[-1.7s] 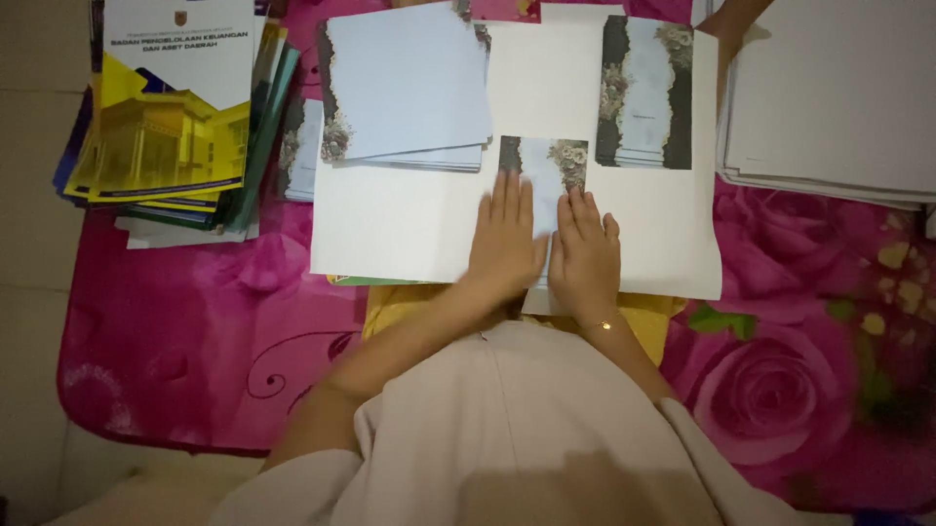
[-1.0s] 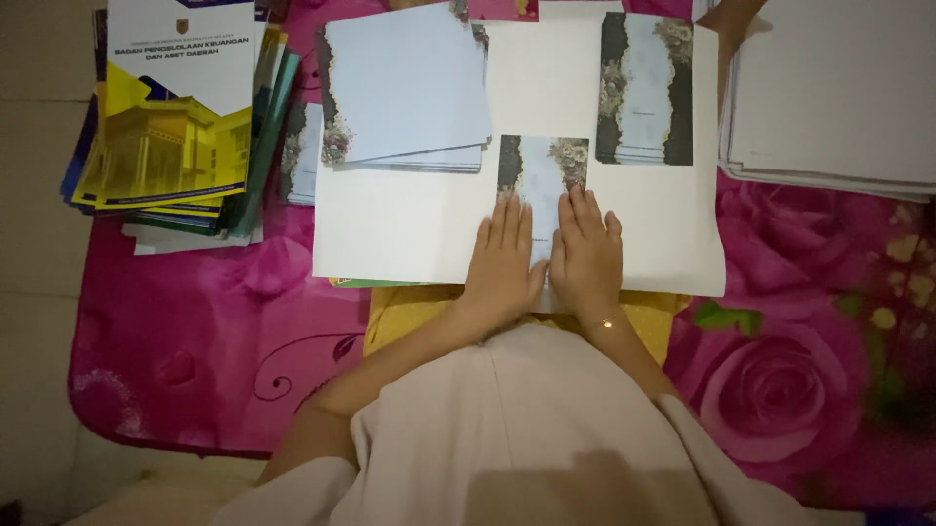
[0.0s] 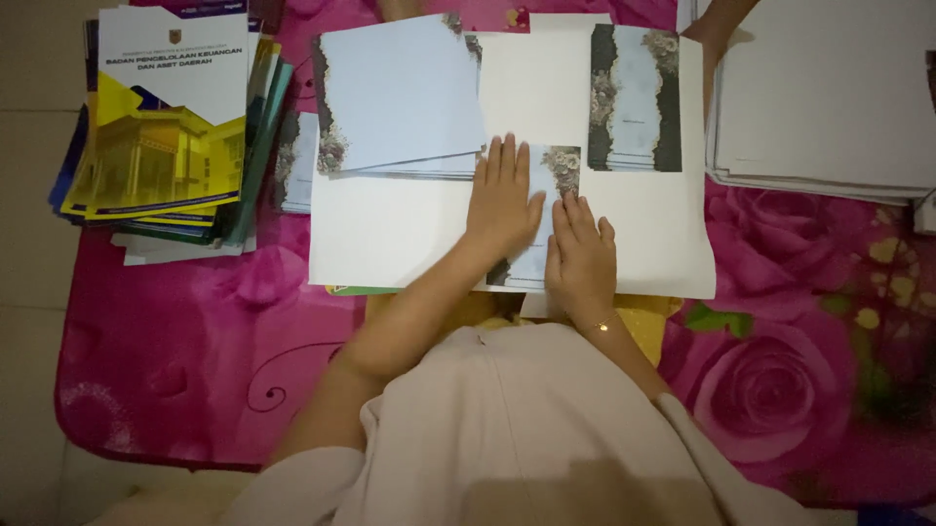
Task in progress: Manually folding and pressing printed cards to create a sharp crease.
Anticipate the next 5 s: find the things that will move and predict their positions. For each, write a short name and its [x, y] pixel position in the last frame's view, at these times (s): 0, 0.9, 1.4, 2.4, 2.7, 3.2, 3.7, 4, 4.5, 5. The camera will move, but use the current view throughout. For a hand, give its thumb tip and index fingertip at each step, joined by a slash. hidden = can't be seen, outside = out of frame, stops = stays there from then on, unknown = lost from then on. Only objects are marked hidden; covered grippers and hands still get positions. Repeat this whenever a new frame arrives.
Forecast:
pale blue floral-bordered card: [535, 216] [537, 213] [532, 218] [644, 89] stops
pale blue floral-bordered card: [399, 94] [399, 94] [399, 94] [399, 94] [399, 94] [377, 130] [470, 161] [536, 205] [534, 198] [539, 206]
left hand: [541, 196]/[523, 149] [538, 256]/[526, 206] [529, 306]/[519, 241] [613, 162]/[621, 135] [480, 102]/[431, 69] [349, 174]/[301, 165] [520, 244]/[509, 190] [566, 258]/[547, 205] [537, 223]/[532, 177] [534, 220]/[535, 179]
right hand: [555, 233]/[555, 200] [555, 234]/[555, 200] [550, 235]/[550, 204] [660, 141]/[686, 109] [668, 131]/[692, 99] [550, 179]/[548, 151] [577, 180]/[553, 172] [578, 231]/[588, 193] [546, 187]/[544, 157] [550, 231]/[552, 198]

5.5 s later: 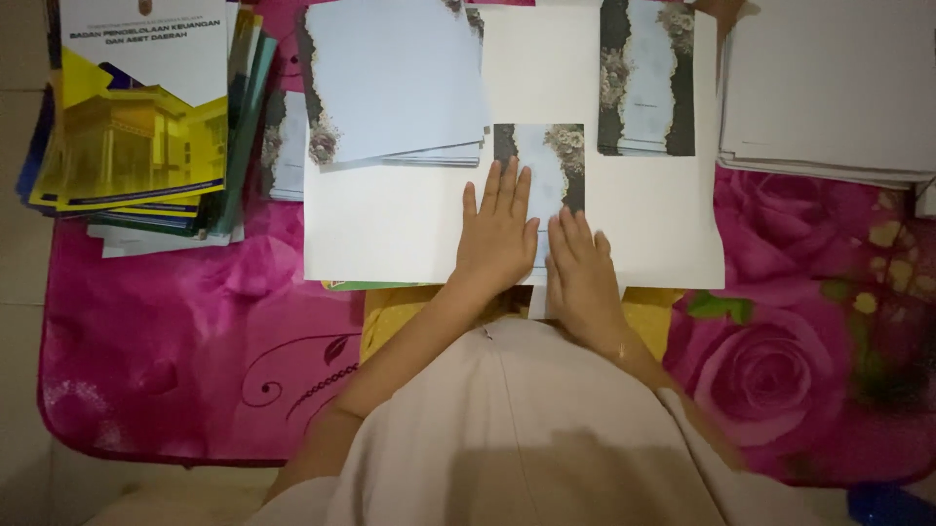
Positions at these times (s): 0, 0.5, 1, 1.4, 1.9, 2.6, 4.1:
right hand: [551, 252]/[550, 214] [549, 245]/[550, 207] [552, 211]/[555, 173] [548, 181]/[554, 145] [553, 223]/[556, 186] [546, 189]/[547, 153] [550, 243]/[549, 205]

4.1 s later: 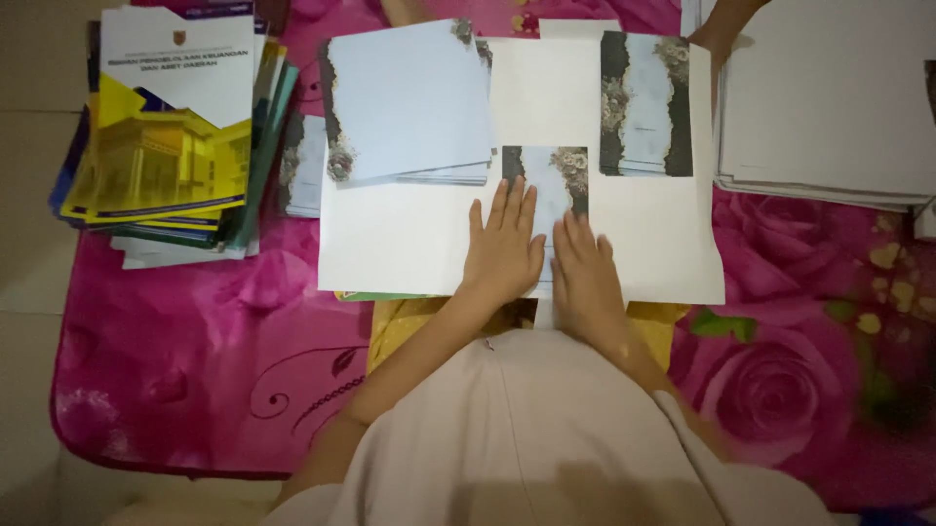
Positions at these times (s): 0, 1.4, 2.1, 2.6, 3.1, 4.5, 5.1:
left hand: [540, 233]/[532, 189] [553, 219]/[535, 174] [554, 205]/[534, 158] [554, 237]/[535, 189] [552, 253]/[530, 204] [558, 194]/[537, 145] [553, 199]/[533, 151]

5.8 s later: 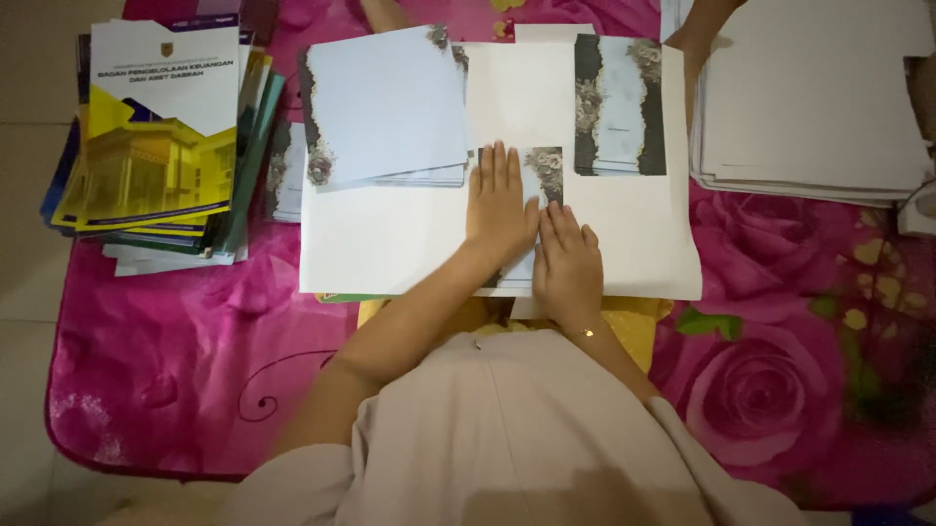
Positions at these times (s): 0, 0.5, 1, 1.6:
left hand: [534, 203]/[510, 156] [533, 198]/[506, 151] [531, 217]/[509, 169] [492, 303]/[497, 267]

